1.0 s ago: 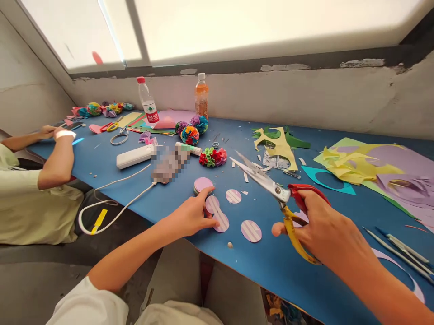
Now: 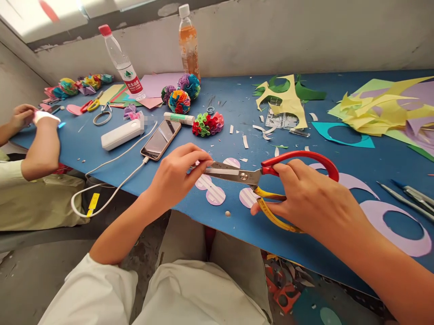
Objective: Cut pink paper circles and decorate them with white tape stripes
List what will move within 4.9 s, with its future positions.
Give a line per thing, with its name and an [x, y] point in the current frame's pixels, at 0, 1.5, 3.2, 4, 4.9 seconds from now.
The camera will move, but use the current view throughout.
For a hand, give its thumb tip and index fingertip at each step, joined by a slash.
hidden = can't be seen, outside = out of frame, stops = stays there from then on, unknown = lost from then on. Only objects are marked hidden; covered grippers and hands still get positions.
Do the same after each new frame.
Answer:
scissors with red and yellow handles: [251, 177] [248, 169] stops
left hand: [209, 161]/[212, 162] [215, 206]/[216, 207] [209, 197]/[205, 174] stops
right hand: [251, 192]/[273, 170] [221, 198]/[224, 208] [233, 190]/[222, 193] [227, 183]/[224, 192] [236, 186]/[228, 194]

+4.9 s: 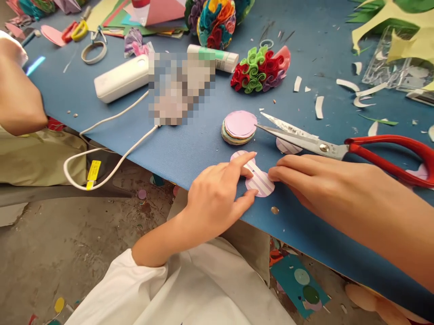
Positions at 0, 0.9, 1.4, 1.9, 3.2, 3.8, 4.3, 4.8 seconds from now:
pink paper circle with white stripes: [243, 163] [246, 169] [246, 169] [243, 168] [239, 178] [227, 179] stops
pink paper circle with white stripes: [260, 182] [258, 185] [266, 194] [262, 190] [260, 166] [253, 174] [248, 171] [248, 175]
left hand: [252, 186]/[256, 156] [251, 195]/[254, 163] [260, 204]/[257, 173] [241, 182]/[254, 153] [262, 232]/[244, 186] [223, 203]/[224, 188] [222, 209]/[224, 185] [225, 212]/[224, 185]
right hand: [298, 177]/[277, 185] [266, 169]/[269, 170] [263, 175]/[260, 177] [265, 172]/[265, 175] [247, 176]/[251, 182] [226, 179]/[230, 185] [226, 180]/[233, 188] [224, 182]/[235, 188]

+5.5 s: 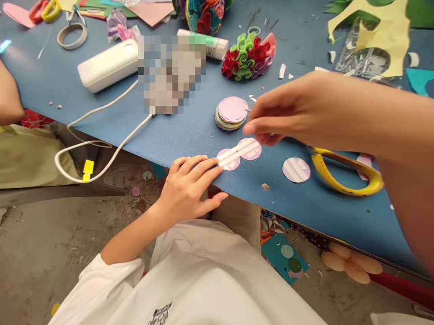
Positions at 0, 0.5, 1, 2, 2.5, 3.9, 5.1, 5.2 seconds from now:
scissors with red and yellow handles: [309, 138] [308, 129] [325, 120] hidden hidden [294, 249] [286, 244] [288, 251]
pink paper circle with white stripes: [228, 159] [228, 159] [227, 154] hidden hidden [319, 233] [312, 230] [304, 224]
pink paper circle with white stripes: [249, 149] [245, 147] [243, 149] hidden [386, 193] [374, 218] [362, 206] [356, 195]
left hand: [226, 191]/[221, 172] [234, 160]/[223, 150] [231, 170]/[222, 147] unknown
right hand: [233, 128]/[254, 135] [326, 141]/[330, 125] [343, 149]/[345, 124] unknown

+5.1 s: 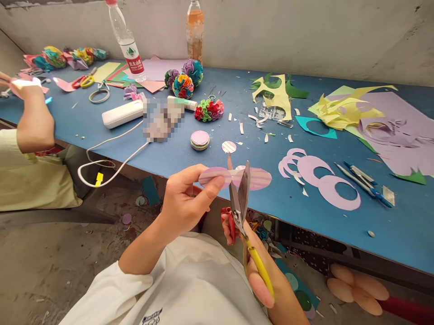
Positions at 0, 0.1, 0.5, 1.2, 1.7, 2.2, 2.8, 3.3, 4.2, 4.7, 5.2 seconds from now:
scissors with red and yellow handles: [239, 222] [240, 226] [244, 246] [240, 235] [239, 226] [235, 225] [231, 219] [240, 214] [253, 232] [254, 233] [237, 232]
pink paper circle with white stripes: [214, 177] [211, 174] [190, 170] [202, 184] [214, 192] [212, 190] [212, 179] [191, 167] stops
pink paper circle with white stripes: [254, 179] [250, 174] [222, 165] [238, 188] [250, 199] [247, 201] [235, 193] [238, 185] [229, 189] [215, 190] [215, 192]
left hand: [222, 179]/[224, 180] [219, 176]/[220, 178] [198, 169]/[200, 175] [209, 181]/[210, 194] [222, 189]/[218, 203] [221, 187]/[215, 201] [218, 179]/[212, 192] [198, 168]/[185, 166] [223, 185]/[222, 187] [221, 187]/[214, 188] [224, 189]/[212, 196]

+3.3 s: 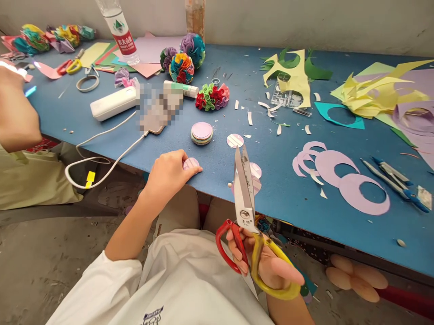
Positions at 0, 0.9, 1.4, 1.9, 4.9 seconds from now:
scissors with red and yellow handles: [247, 219] [263, 243] [262, 238] [243, 238] [239, 231]
pink paper circle with white stripes: [245, 186] [235, 191] [219, 191] [219, 194] [220, 199]
left hand: [199, 166]/[184, 163] [229, 191]/[228, 192] [226, 194]/[218, 193] [230, 197]/[215, 203] [232, 203]/[219, 209]
right hand: [298, 269]/[226, 238] [319, 266]/[248, 295] [287, 304]/[240, 238] outside/[223, 224] [243, 296]/[220, 232]

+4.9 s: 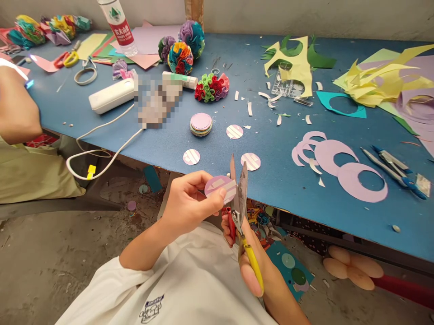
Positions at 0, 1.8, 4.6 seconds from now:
scissors with red and yellow handles: [239, 219] [254, 220] hidden
pink paper circle with white stripes: [220, 189] [183, 155] [194, 150]
left hand: [231, 189]/[218, 196] [191, 158]/[185, 156] [197, 147]/[198, 153]
right hand: [241, 277]/[220, 221] [244, 238]/[247, 215] unknown

